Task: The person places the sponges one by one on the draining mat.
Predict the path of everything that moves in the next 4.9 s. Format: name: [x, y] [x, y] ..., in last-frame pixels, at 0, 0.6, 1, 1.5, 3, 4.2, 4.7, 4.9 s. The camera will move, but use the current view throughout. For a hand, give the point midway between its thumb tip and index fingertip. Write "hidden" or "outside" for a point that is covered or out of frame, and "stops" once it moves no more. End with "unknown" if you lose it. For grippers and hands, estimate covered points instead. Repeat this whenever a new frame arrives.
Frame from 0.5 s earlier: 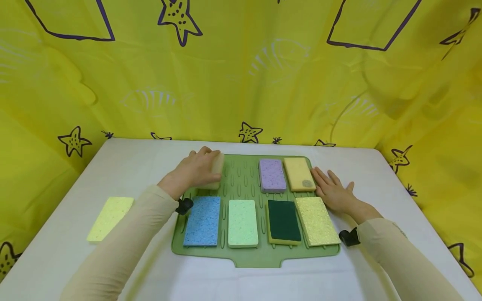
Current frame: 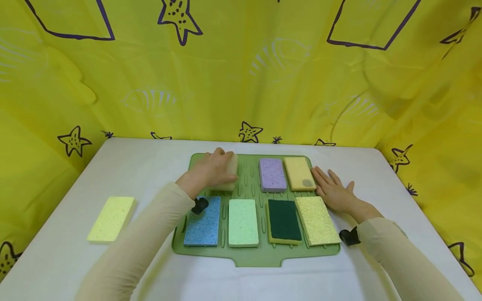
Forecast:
beige sponge: [224, 172] [235, 173] [239, 174] stops
left hand: [238, 165] [248, 167] [254, 168] [255, 170] [193, 176] [151, 194] [137, 203] [135, 207]

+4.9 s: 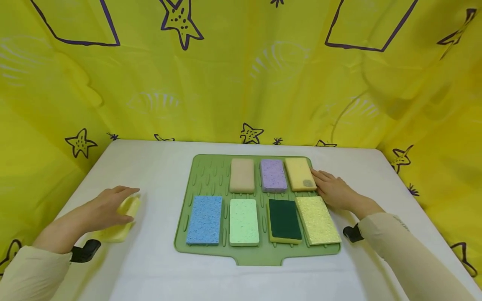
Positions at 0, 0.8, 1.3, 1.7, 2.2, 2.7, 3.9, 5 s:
pale yellow sponge: [117, 219] [118, 220] [118, 220] [118, 217] [131, 209] [146, 200] [180, 179] hidden
left hand: [139, 206] [135, 219] [135, 220] [136, 218] [149, 208] [162, 200] [194, 179] unknown

